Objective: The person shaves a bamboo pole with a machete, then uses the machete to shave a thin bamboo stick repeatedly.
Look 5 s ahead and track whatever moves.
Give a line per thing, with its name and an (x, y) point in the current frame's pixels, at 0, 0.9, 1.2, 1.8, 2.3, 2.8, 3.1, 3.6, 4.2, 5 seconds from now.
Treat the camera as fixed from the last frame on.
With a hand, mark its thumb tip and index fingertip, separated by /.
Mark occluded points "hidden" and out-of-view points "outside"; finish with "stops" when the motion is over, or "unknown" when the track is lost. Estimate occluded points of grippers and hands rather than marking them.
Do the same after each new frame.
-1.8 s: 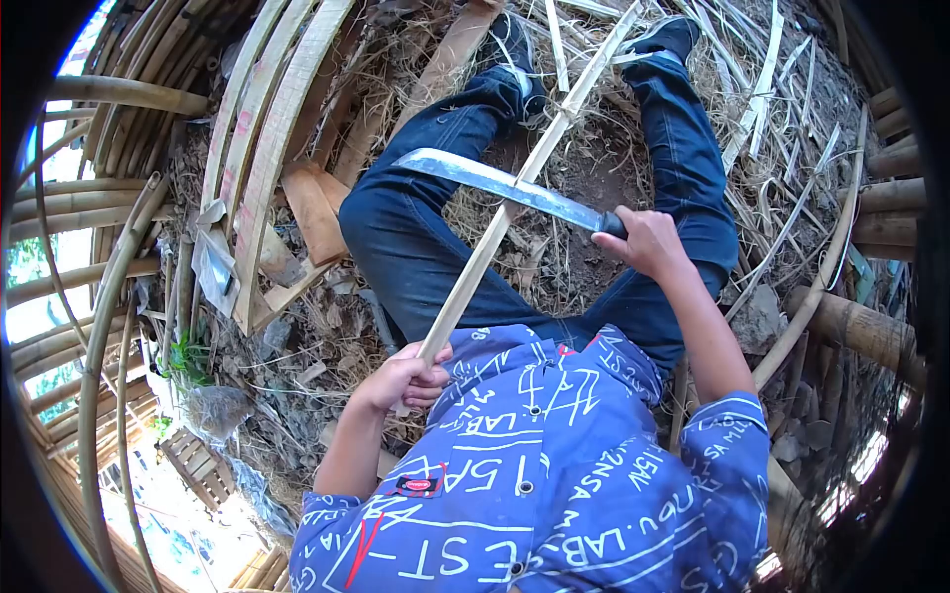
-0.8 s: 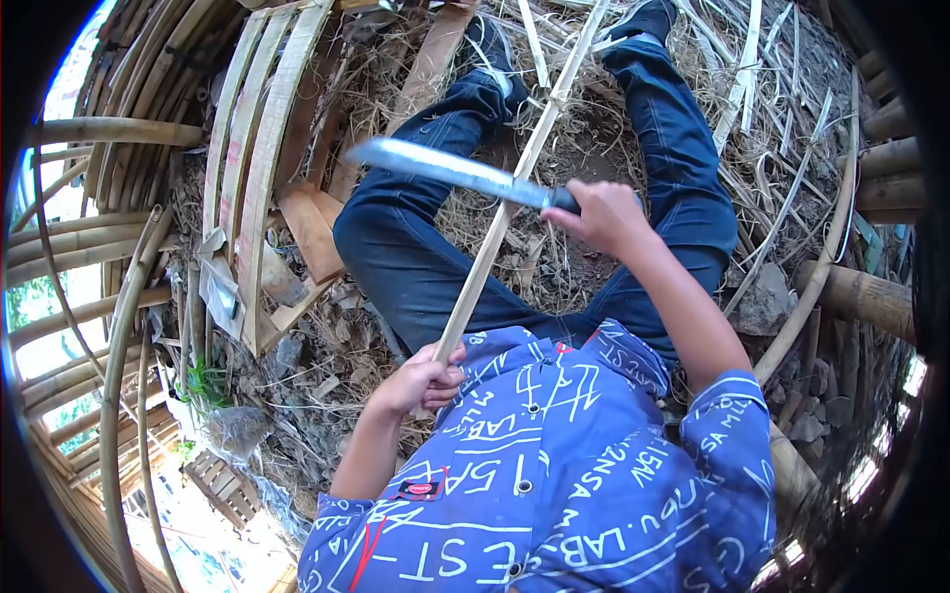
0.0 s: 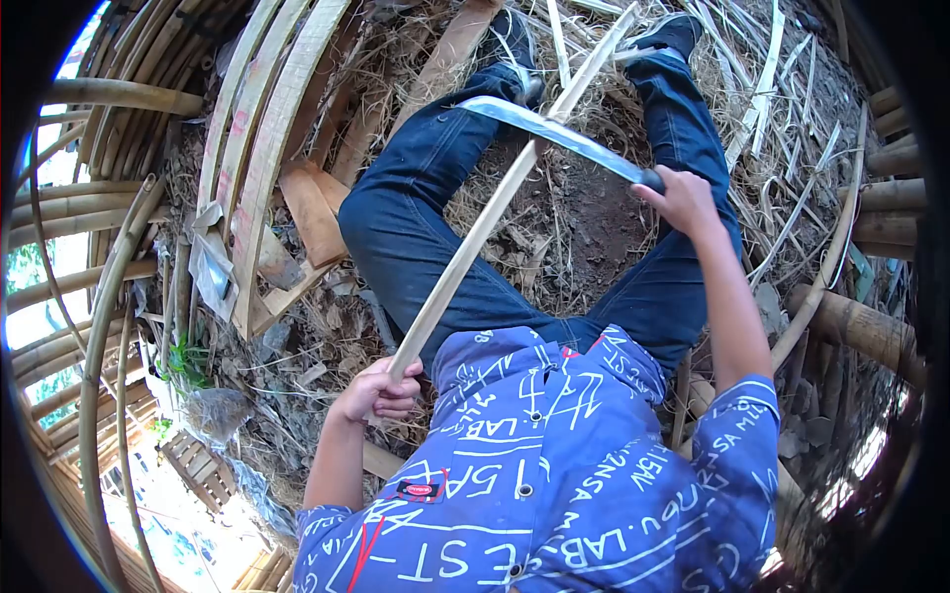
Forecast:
machete with dark handle: (572, 139) (427, 280) (436, 284) (556, 149) (561, 133) (450, 267) (436, 280) (570, 123) (637, 90) (584, 120)
long flat bamboo strip: (505, 193) (541, 192) (544, 194) (537, 210) (528, 198) (536, 194) (539, 193) (530, 207) (533, 196) (534, 194)
left hand: (400, 386)/(403, 369) (453, 365)/(463, 349) (469, 366)/(473, 350) (450, 394)/(458, 375) (427, 399)/(433, 380) (455, 375)/(459, 357) (474, 369)/(471, 356) (448, 397)/(448, 378) (448, 380)/(440, 385) (443, 379)/(434, 379)
right hand: (632, 186)/(660, 182) (505, 317)/(539, 302) (513, 315)/(551, 298) (617, 194)/(643, 195) (623, 179)/(652, 179) (529, 309)/(563, 296) (513, 315)/(549, 297) (626, 169)/(656, 169) (667, 141)/(689, 161) (625, 163)/(659, 163)

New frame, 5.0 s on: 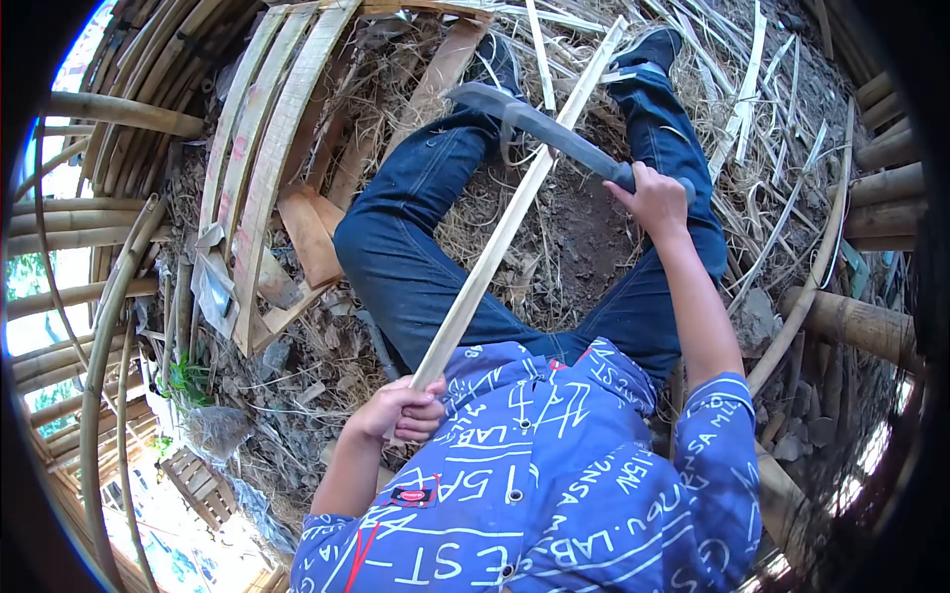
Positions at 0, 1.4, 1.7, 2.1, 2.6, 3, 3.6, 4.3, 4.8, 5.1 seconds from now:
machete with dark handle: (564, 139) (564, 141) (541, 158) (553, 132) (583, 103) (538, 162) (464, 242) (424, 301) (453, 275) (503, 195)
long flat bamboo strip: (514, 213) (518, 210) (510, 210) (503, 202) (512, 215) (509, 202) (514, 206) (517, 237) (525, 240) (524, 245)
left hand: (432, 391)/(424, 390) (432, 398)/(432, 383) (425, 396)/(426, 379) (418, 395)/(419, 375) (423, 406)/(424, 387) (431, 373)/(424, 371) (460, 336)/(456, 344) (474, 401)/(491, 363) (500, 396)/(492, 378) (493, 410)/(489, 386)
right hand: (605, 179)/(639, 177) (610, 192)/(642, 186) (595, 205)/(625, 203) (606, 173)/(640, 173) (623, 152)/(655, 161) (594, 213)/(625, 214) (529, 305)/(549, 307) (498, 350)/(524, 331) (526, 317)/(568, 303) (562, 241)/(601, 239)

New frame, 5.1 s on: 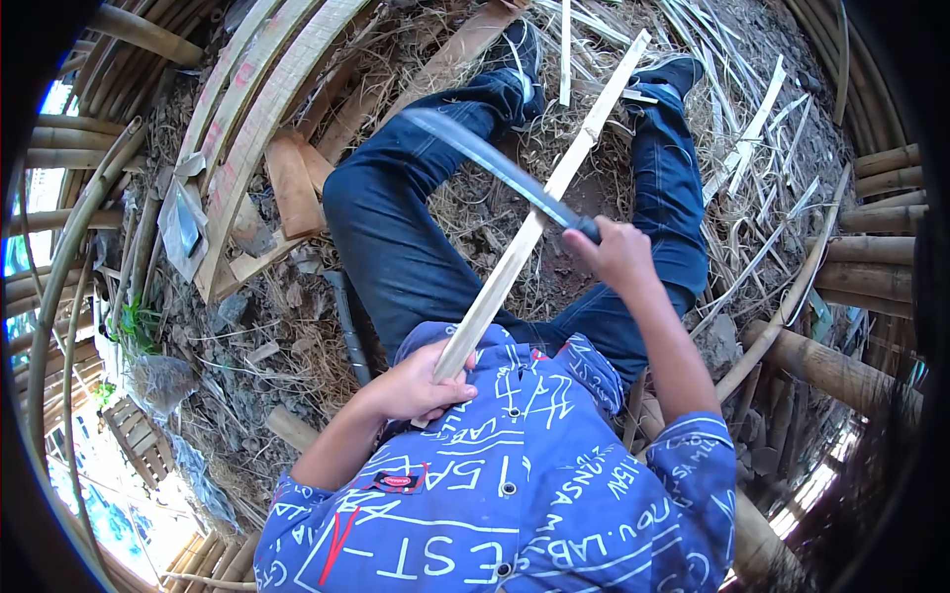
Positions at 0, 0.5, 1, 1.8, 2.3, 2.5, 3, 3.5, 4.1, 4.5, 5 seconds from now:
machete with dark handle: (512, 175) (556, 131) (561, 138) (565, 138) (450, 203) (406, 244) (401, 285) (455, 232) (510, 167) (564, 135) (569, 133)
long flat bamboo strip: (533, 227) (528, 218) (523, 215) (517, 206) (528, 203) (525, 218) (533, 221) (536, 222) (529, 222) (527, 233) (519, 214)
left hand: (477, 390)/(474, 365) (447, 407)/(445, 376) (425, 403)/(428, 373) (421, 391)/(420, 362) (463, 371)/(457, 341) (469, 367)/(466, 340) (486, 372)/(475, 347) (483, 387)/(474, 359) (465, 397)/(461, 366) (450, 422)/(447, 389) (419, 413)/(414, 384)
right hand: (564, 232)/(598, 237) (600, 181)/(632, 191) (604, 186)/(637, 187) (600, 189)/(633, 199) (504, 290)/(515, 295) (481, 318)/(494, 312) (479, 338)/(511, 320) (522, 294)/(555, 289) (564, 224)/(593, 229) (603, 188)/(627, 200) (601, 187)/(631, 199)

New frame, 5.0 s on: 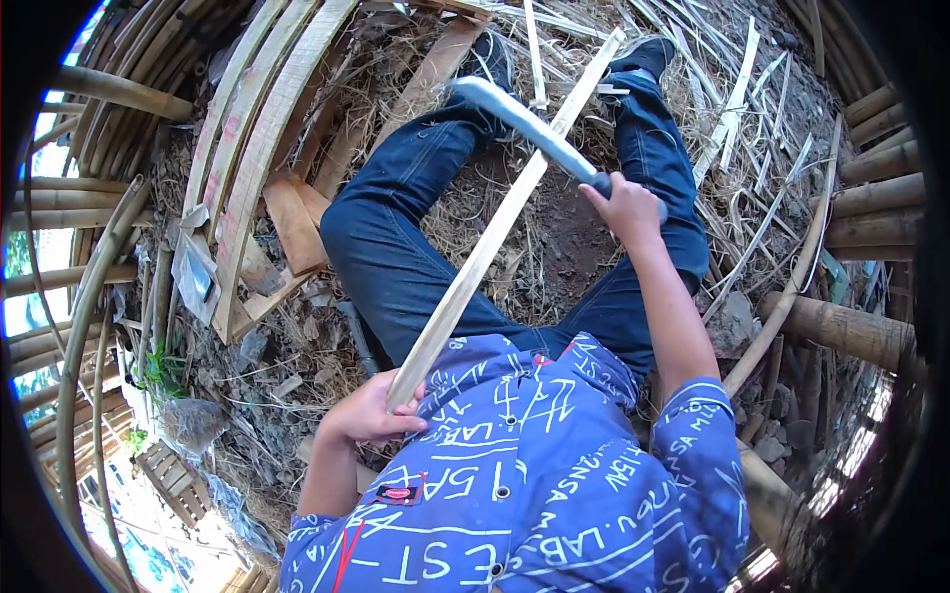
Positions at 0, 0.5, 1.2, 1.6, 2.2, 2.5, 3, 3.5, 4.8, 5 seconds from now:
machete with dark handle: (545, 136) (554, 147) (410, 307) (481, 203) (544, 142) (562, 133) (491, 189) (404, 316) (427, 268) (425, 268)
long flat bamboo strip: (500, 224) (499, 213) (512, 217) (508, 239) (511, 240) (509, 226) (514, 214) (518, 215) (510, 216) (510, 217)
left hand: (428, 424)/(420, 398) (439, 405)/(428, 375) (468, 397)/(459, 366) (465, 418)/(458, 387) (451, 437)/(446, 402) (441, 431)/(439, 393) (462, 406)/(453, 375) (474, 391)/(466, 366) (469, 387)/(462, 361) (470, 384)/(461, 357)
right hand: (584, 183)/(617, 191) (591, 214)/(606, 230) (493, 345)/(528, 329) (547, 257)/(577, 255) (593, 190)/(622, 193) (606, 181)/(640, 181) (545, 269)/(553, 284) (482, 353)/(514, 345) (503, 309)/(534, 293) (508, 306)/(542, 291)

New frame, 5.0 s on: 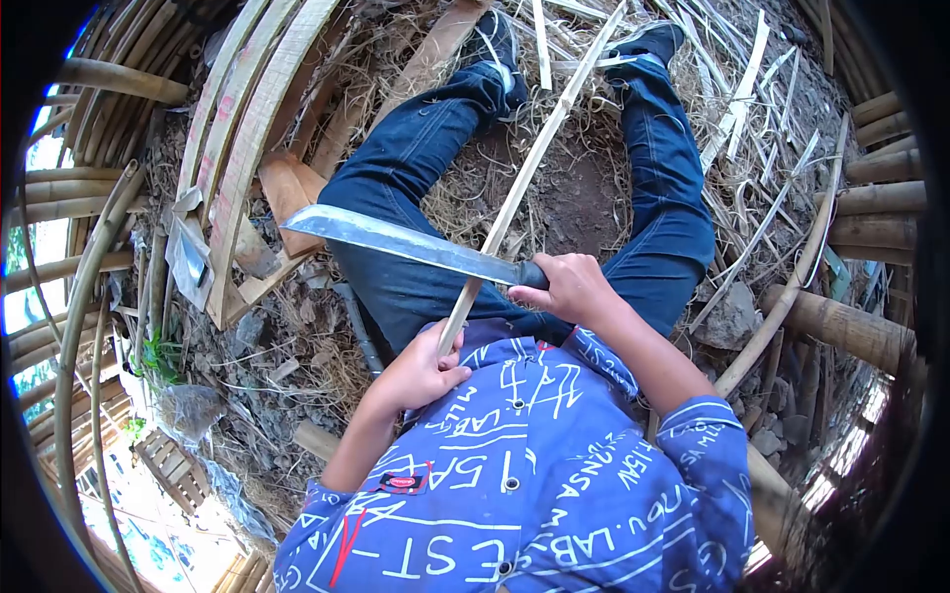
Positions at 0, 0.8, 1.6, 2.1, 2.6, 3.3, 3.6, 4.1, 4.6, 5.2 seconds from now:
machete with dark handle: (426, 249) (544, 138) (559, 118) (453, 203) (433, 239) (565, 106) (587, 93) (521, 143) (413, 251) (408, 272)
long flat bamboo strip: (515, 197) (519, 206) (520, 185) (531, 171) (530, 172) (548, 164) (542, 171) (531, 153) (525, 157) (525, 163)
left hand: (471, 370)/(462, 343) (458, 396)/(454, 369) (454, 399)/(442, 366) (475, 344)/(454, 327) (474, 364)/(464, 331) (475, 387)/(463, 348) (469, 389)/(461, 354) (465, 333)/(442, 316) (459, 314)/(442, 306) (469, 327)/(462, 316)
right hand: (511, 290)/(546, 275) (595, 194)/(619, 204) (599, 172)/(633, 177) (523, 271)/(537, 272) (507, 292)/(536, 281) (602, 157)/(634, 165) (615, 146)/(644, 162) (561, 206)/(565, 229) (488, 305)/(506, 305) (487, 312)/(518, 296)

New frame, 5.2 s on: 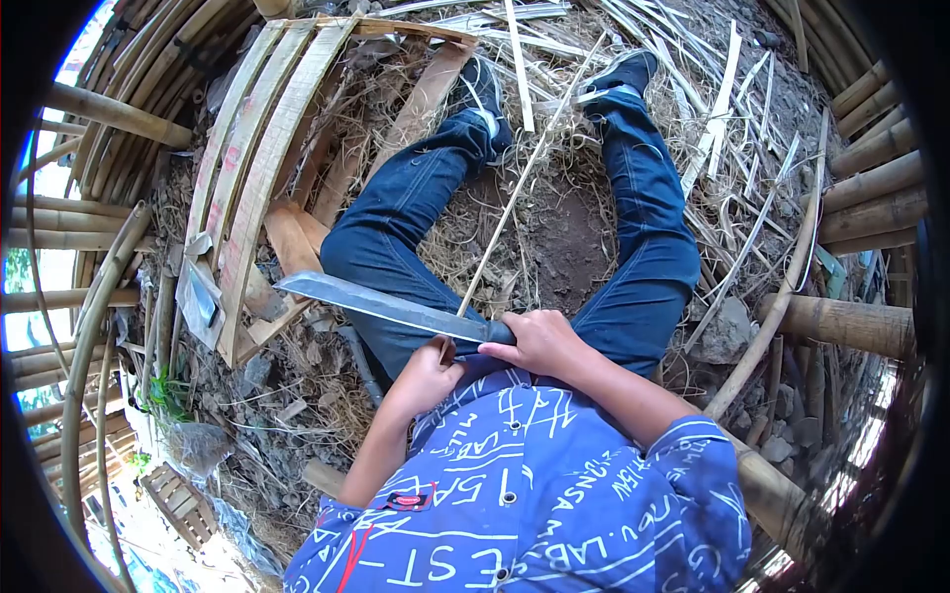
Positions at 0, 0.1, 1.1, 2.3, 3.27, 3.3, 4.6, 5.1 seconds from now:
machete with dark handle: (407, 313) (405, 313) (442, 268) (451, 251) (527, 143) (527, 143) (530, 151) (539, 147)
left hand: (465, 362)/(459, 352) (462, 362)/(453, 354) (451, 365)/(441, 356) (447, 373)/(434, 360) (446, 379)/(431, 361) (450, 376)/(434, 359) (448, 374)/(438, 356) (448, 380)/(441, 363)
right hand: (481, 347)/(510, 330) (483, 345)/(514, 329) (517, 304)/(548, 289) (523, 288)/(553, 273) (562, 186)/(596, 192) (561, 189)/(595, 195) (573, 188)/(607, 188) (588, 181)/(619, 173)

